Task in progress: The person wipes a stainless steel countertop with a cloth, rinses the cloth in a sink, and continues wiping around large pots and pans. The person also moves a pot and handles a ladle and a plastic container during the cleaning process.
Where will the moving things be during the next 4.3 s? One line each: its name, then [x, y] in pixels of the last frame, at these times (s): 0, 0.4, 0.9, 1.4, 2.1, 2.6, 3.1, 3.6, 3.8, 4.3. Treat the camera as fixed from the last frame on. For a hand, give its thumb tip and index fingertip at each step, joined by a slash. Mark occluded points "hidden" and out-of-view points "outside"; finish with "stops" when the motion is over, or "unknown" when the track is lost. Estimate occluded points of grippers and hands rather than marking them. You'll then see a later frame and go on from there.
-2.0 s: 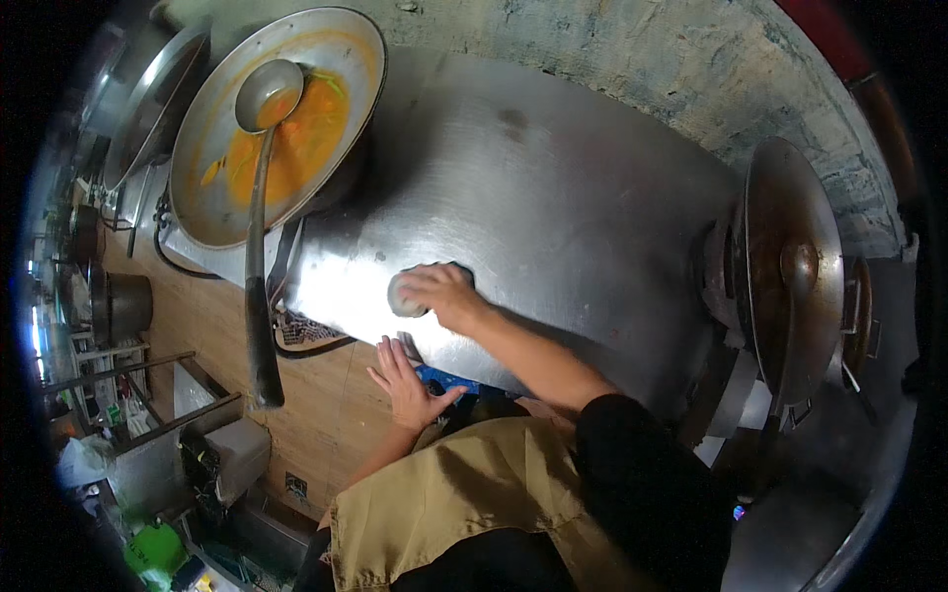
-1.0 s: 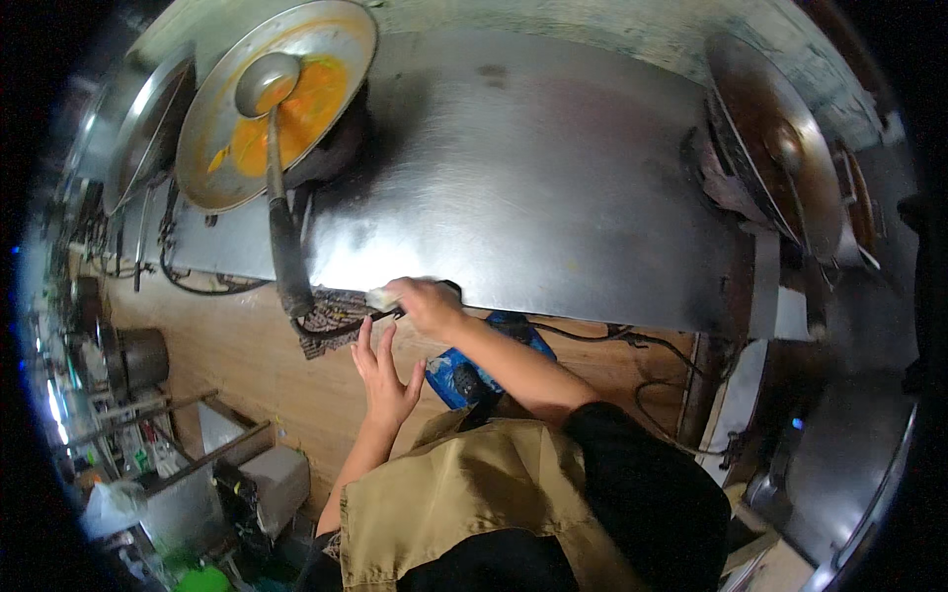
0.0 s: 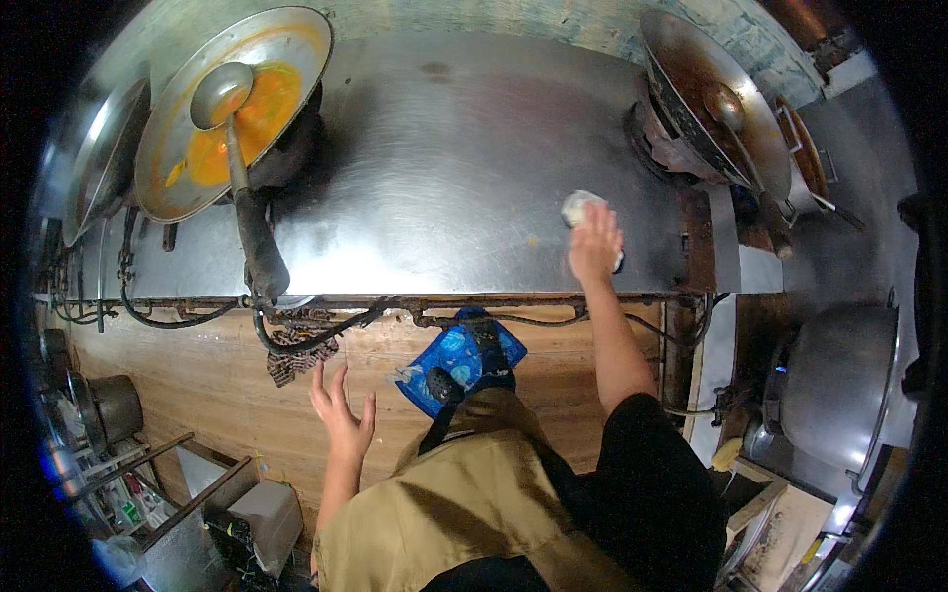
dark blue and white cloth: [588, 219] [371, 274] [603, 243] [519, 242] [577, 231] [563, 246] [508, 223] [521, 238] [480, 169] [637, 236]
left hand: [368, 396]/[344, 367] [375, 399]/[355, 369] [412, 354]/[397, 319] [391, 383]/[372, 355] [385, 357]/[366, 331] [390, 359]/[372, 335] [393, 370]/[371, 350] [399, 367]/[375, 349] [414, 362]/[392, 341] [412, 336]/[396, 309]
right hand: [569, 231]/[579, 204] [355, 284]/[338, 265] [612, 233]/[623, 215] [528, 236]/[523, 223] [584, 230]/[587, 226] [570, 246]/[571, 249] [514, 224]/[510, 217] [526, 235]/[523, 229] [481, 176]/[479, 172] [636, 244]/[644, 225]

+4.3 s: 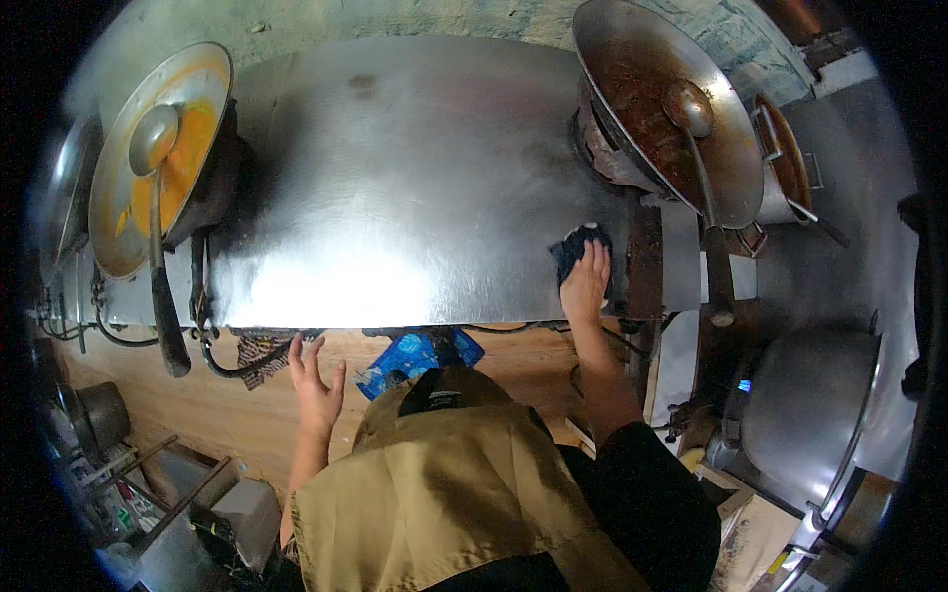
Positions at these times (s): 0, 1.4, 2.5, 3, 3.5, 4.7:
dark blue and white cloth: [579, 253] [464, 277] [499, 284] [551, 198] [555, 76] [306, 152]
left hand: [338, 364]/[321, 341] [310, 430]/[291, 409] [208, 388]/[183, 339] [306, 366]/[292, 341] [315, 367]/[300, 350] [318, 382]/[294, 364]
right hand: [577, 261]/[587, 240] [443, 287]/[465, 256] [482, 295]/[516, 272] [534, 187]/[570, 178] [542, 61]/[570, 63] [298, 174]/[297, 164]

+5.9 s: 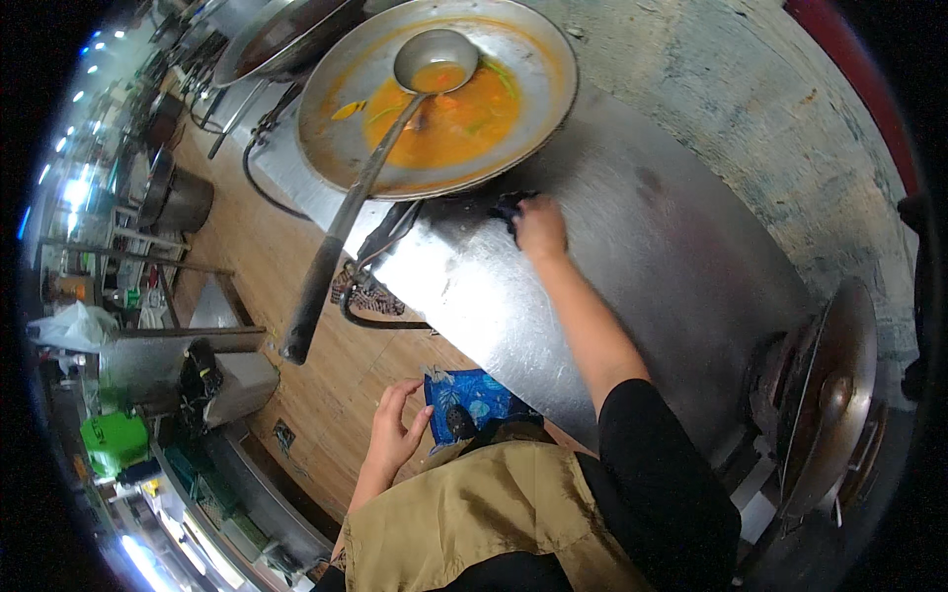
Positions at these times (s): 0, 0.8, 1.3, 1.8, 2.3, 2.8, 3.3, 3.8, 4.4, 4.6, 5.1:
dark blue and white cloth: [515, 212] [710, 225] [450, 311] [634, 436] [429, 290] [654, 482] outside outside outside outside outside
left hand: [431, 411]/[421, 386] [461, 400]/[461, 374] [418, 411]/[419, 387] [349, 418]/[349, 399] [359, 436]/[362, 417] [403, 449]/[414, 436] [471, 528]/[490, 527] outside outside outside outside
right hand: [503, 233]/[507, 227] [688, 221]/[702, 205] [445, 337]/[428, 319] [622, 427]/[645, 417] [422, 312]/[413, 284] [642, 482]/[655, 474] outside/[501, 589] outside outside outside outside

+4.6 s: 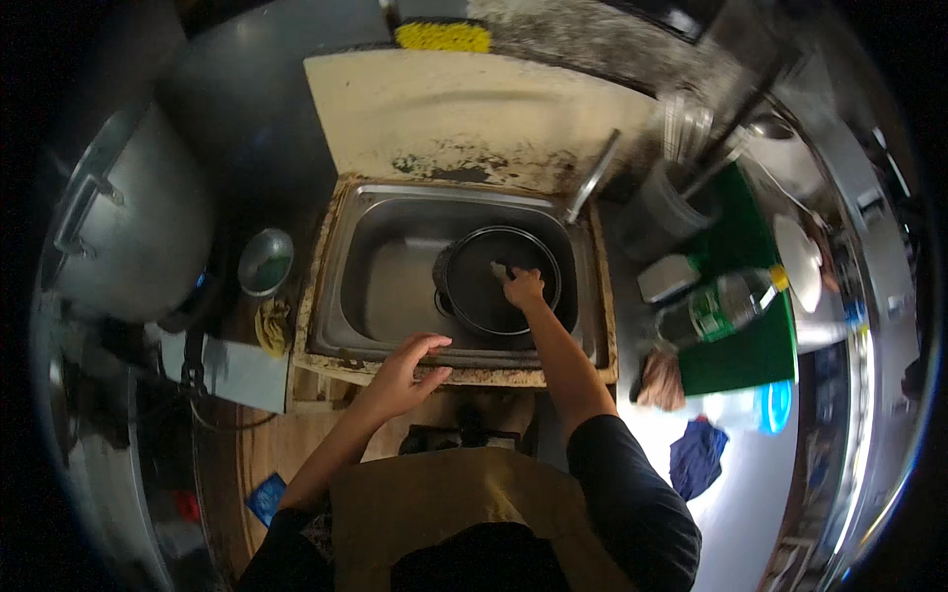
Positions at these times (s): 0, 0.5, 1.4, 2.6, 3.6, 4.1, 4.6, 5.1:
dark blue and white cloth: [502, 272] [498, 281] [506, 293] [510, 247] [444, 231] [245, 374] [118, 461] [133, 461]
left hand: [449, 372]/[450, 340] [483, 271]/[472, 278] [502, 273]/[492, 277] [527, 283]/[519, 264] [330, 370]/[296, 339] outside outside outside
right hand: [504, 281]/[515, 269] [496, 258]/[510, 253] [496, 268]/[512, 275] [492, 242]/[498, 234] [445, 228]/[460, 193] [236, 370]/[237, 345] [120, 461]/[109, 453] [142, 474]/[130, 464]

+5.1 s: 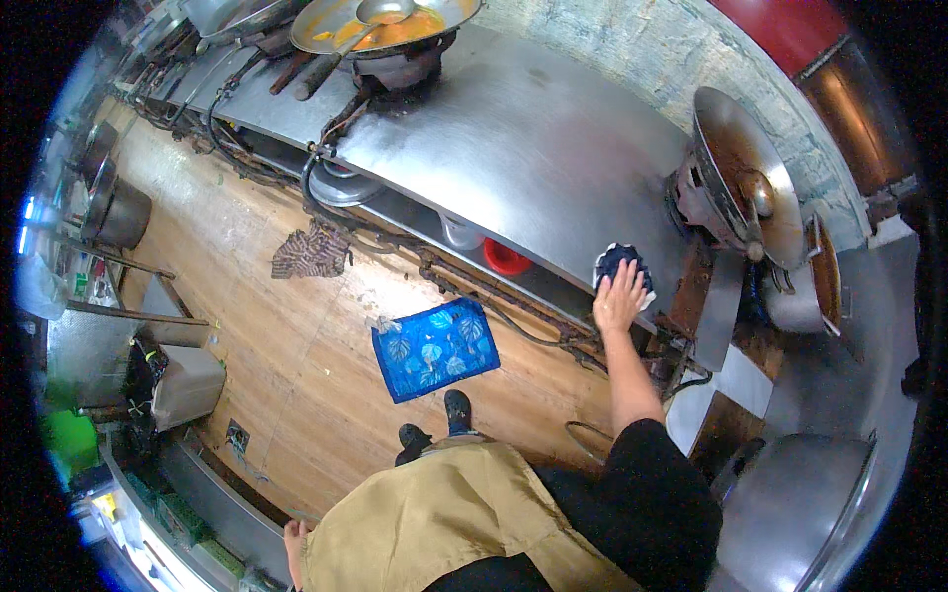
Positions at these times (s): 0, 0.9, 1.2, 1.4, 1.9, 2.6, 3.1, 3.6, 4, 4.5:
dark blue and white cloth: [622, 274] [616, 295] [652, 267] [662, 258] [555, 224] [545, 198] [682, 157] [576, 79] [540, 85] [533, 186]
left hand: [304, 516]/[297, 513] [290, 310]/[287, 308] [311, 302]/[307, 296] [314, 305]/[309, 299] [344, 281]/[338, 274] [388, 191]/[367, 218] [412, 202]/[391, 232] [413, 204]/[387, 233] [417, 199]/[388, 227] [348, 248]/[330, 256]
right hand: [599, 278]/[617, 256] [599, 305]/[624, 287] [629, 258]/[653, 254] [644, 243]/[666, 243] [534, 238]/[542, 215] [527, 211]/[537, 186] [674, 139]/[691, 148] [565, 82]/[573, 72] [523, 94]/[530, 79] [516, 211]/[516, 185]

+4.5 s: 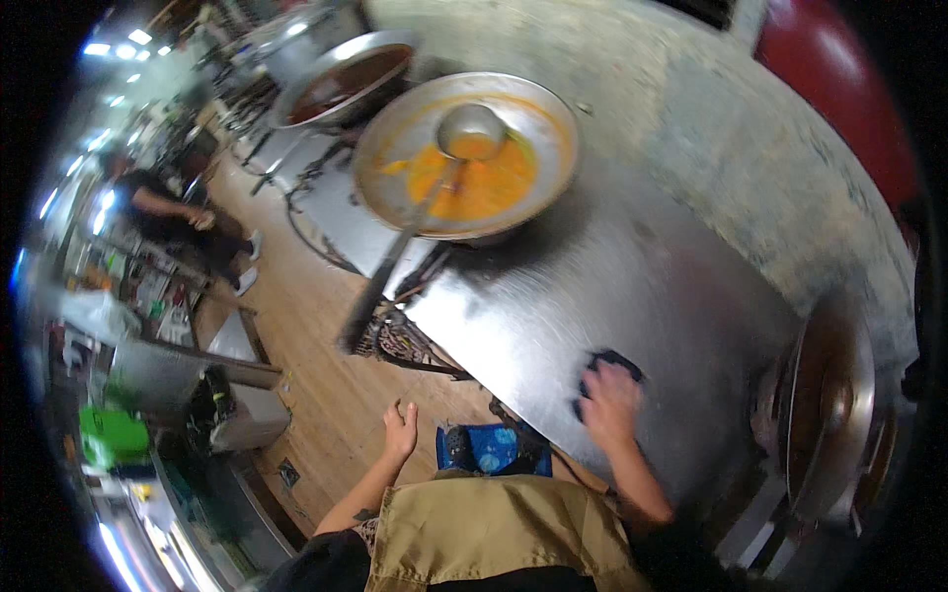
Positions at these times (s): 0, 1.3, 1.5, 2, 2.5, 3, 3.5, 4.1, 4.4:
dark blue and white cloth: [609, 382] [525, 241] [544, 239] [528, 242] [575, 289] [668, 335] [681, 366] [470, 318] [477, 310]
wok of orange soup with ladle: [465, 157] [470, 155] [468, 155] [472, 157] [515, 185] [610, 227] [628, 226] stops
cast-iron gas burner: [477, 244] [472, 246] [483, 245] [481, 250] [525, 288] [611, 318] [576, 302] [566, 268] [566, 268]
left hand: [415, 404]/[399, 399] [388, 341]/[373, 322] [392, 339]/[372, 325] [380, 336]/[376, 327] [405, 362]/[402, 352] [481, 405]/[474, 395] [481, 409]/[473, 389] [327, 412]/[324, 403] [319, 396]/[317, 389]
right hand: [586, 405]/[592, 380] [545, 215]/[529, 205] [552, 220]/[539, 215] [544, 219]/[540, 211] [599, 257]/[588, 246] [694, 297]/[680, 284] [698, 347]/[693, 337] [463, 333]/[472, 310] [451, 318]/[468, 292]

